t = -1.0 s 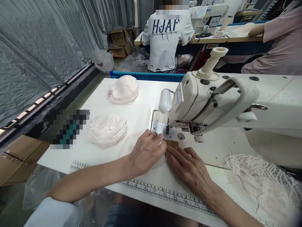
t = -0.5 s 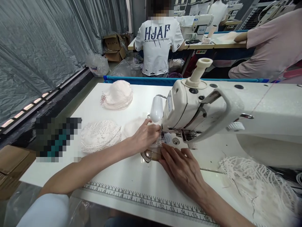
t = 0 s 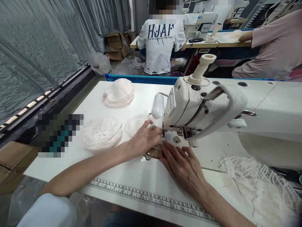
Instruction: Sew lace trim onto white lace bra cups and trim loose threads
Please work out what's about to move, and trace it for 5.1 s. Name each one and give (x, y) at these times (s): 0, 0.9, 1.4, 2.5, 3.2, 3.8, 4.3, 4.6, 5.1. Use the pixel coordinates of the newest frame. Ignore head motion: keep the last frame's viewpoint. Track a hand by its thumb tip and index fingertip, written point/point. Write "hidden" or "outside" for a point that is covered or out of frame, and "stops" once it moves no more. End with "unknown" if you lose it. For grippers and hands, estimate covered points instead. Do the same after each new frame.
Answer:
white lace bra cup: (142, 129) (143, 128) (142, 126) (140, 141) (159, 223) (159, 209) (159, 226) outside outside
left hand: (157, 136)/(160, 139) (157, 145)/(157, 150) (156, 143)/(155, 147) (127, 149)/(131, 152) (133, 188)/(132, 193) (144, 175)/(144, 158) (154, 215)/(146, 195) (158, 222)/(150, 198) (159, 211)/(150, 202)
right hand: (163, 154)/(162, 146) (166, 157)/(162, 149) (165, 155)/(162, 147) (151, 156)/(148, 159) (147, 191)/(144, 179) (154, 167)/(153, 168) (153, 187)/(148, 175) (153, 191)/(159, 197) (153, 188)/(163, 197)

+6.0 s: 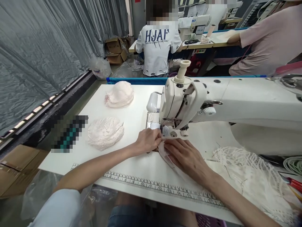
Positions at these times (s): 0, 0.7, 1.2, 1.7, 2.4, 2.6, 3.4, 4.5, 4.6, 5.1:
white lace bra cup: (177, 159) (176, 142) (174, 137) (172, 136) (172, 136) (170, 134) (171, 134) (169, 135) (166, 154) outside
left hand: (163, 138)/(160, 139) (156, 134)/(159, 134) (158, 139)/(162, 139) (156, 137)/(157, 141) (157, 139)/(160, 141) (157, 139)/(162, 140) (155, 136)/(161, 136) (154, 140)/(163, 135) (159, 160)/(165, 144) (155, 220)/(153, 216)
right hand: (168, 152)/(164, 148) (170, 137)/(164, 134) (165, 153)/(163, 147) (166, 150)/(162, 150) (162, 155)/(160, 152) (162, 153)/(163, 141) (164, 154)/(163, 147) (171, 143)/(168, 145) (178, 153)/(174, 158) outside

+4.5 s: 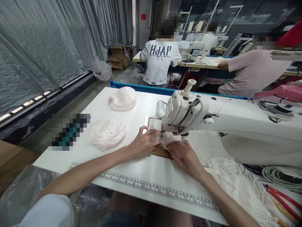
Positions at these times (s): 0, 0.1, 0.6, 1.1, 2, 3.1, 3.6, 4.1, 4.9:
white lace bra cup: (171, 140) (168, 157) outside outside outside outside outside outside outside
left hand: (156, 144)/(165, 140) (161, 162)/(167, 148) (163, 214)/(158, 213) outside outside outside outside outside outside
right hand: (172, 147)/(169, 149) (179, 156)/(175, 161) outside outside outside outside outside (160, 226)/outside outside

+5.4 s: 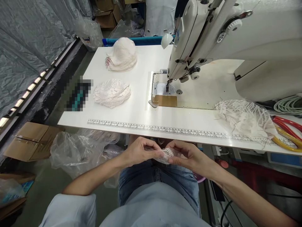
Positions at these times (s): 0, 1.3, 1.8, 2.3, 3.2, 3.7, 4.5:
white lace bra cup: (165, 155) (153, 106) (154, 100) (152, 88) (151, 83) (151, 83) (152, 85)
left hand: (166, 154)/(164, 156) (168, 93)/(165, 96) (166, 91)/(166, 95) (166, 100)/(167, 89) (167, 93)/(167, 95) (167, 92)/(169, 94) (158, 98)/(158, 102)
right hand: (167, 159)/(167, 155) (174, 100)/(165, 100) (169, 106)/(164, 101) (170, 103)/(165, 94) (169, 105)/(166, 99) (172, 100)/(171, 93) (172, 101)/(169, 95)

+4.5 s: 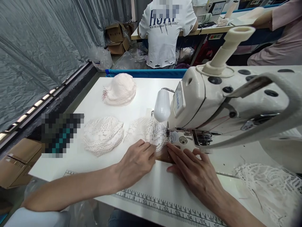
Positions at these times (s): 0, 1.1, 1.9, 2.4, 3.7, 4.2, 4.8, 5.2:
white lace bra cup: (147, 132) (146, 129) (145, 127) (152, 183) outside outside outside outside
white lace bra cup: (271, 194) (271, 194) (271, 194) (271, 194) (271, 194) (271, 194) outside outside
left hand: (153, 153)/(154, 156) (166, 143)/(169, 143) (165, 133)/(163, 136) (166, 162)/(158, 161) outside outside outside outside
right hand: (171, 163)/(167, 149) (171, 165)/(166, 151) (171, 163)/(167, 148) (164, 189)/(163, 151) outside outside outside outside

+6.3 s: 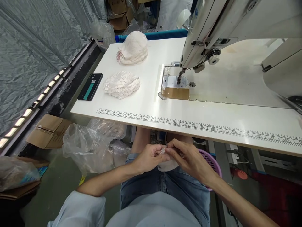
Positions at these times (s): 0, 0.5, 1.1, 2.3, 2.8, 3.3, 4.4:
white lace bra cup: (166, 161) (165, 155) (160, 145) (163, 158) (169, 163) (165, 165) (164, 162)
white lace bra cup: (170, 163) (169, 157) (162, 147) (167, 159) (171, 164) (168, 166) (168, 162)
left hand: (175, 157)/(173, 154) (173, 154)/(174, 148) (161, 143)/(162, 135) (151, 158)/(158, 159) (166, 170)/(162, 166) (162, 175)/(163, 164) (156, 164)/(159, 161)
right hand: (168, 148)/(169, 153) (166, 145)/(168, 150) (161, 148)/(160, 142) (168, 158)/(171, 160) (173, 165)/(171, 157) (170, 169)/(175, 168) (170, 163)/(171, 159)

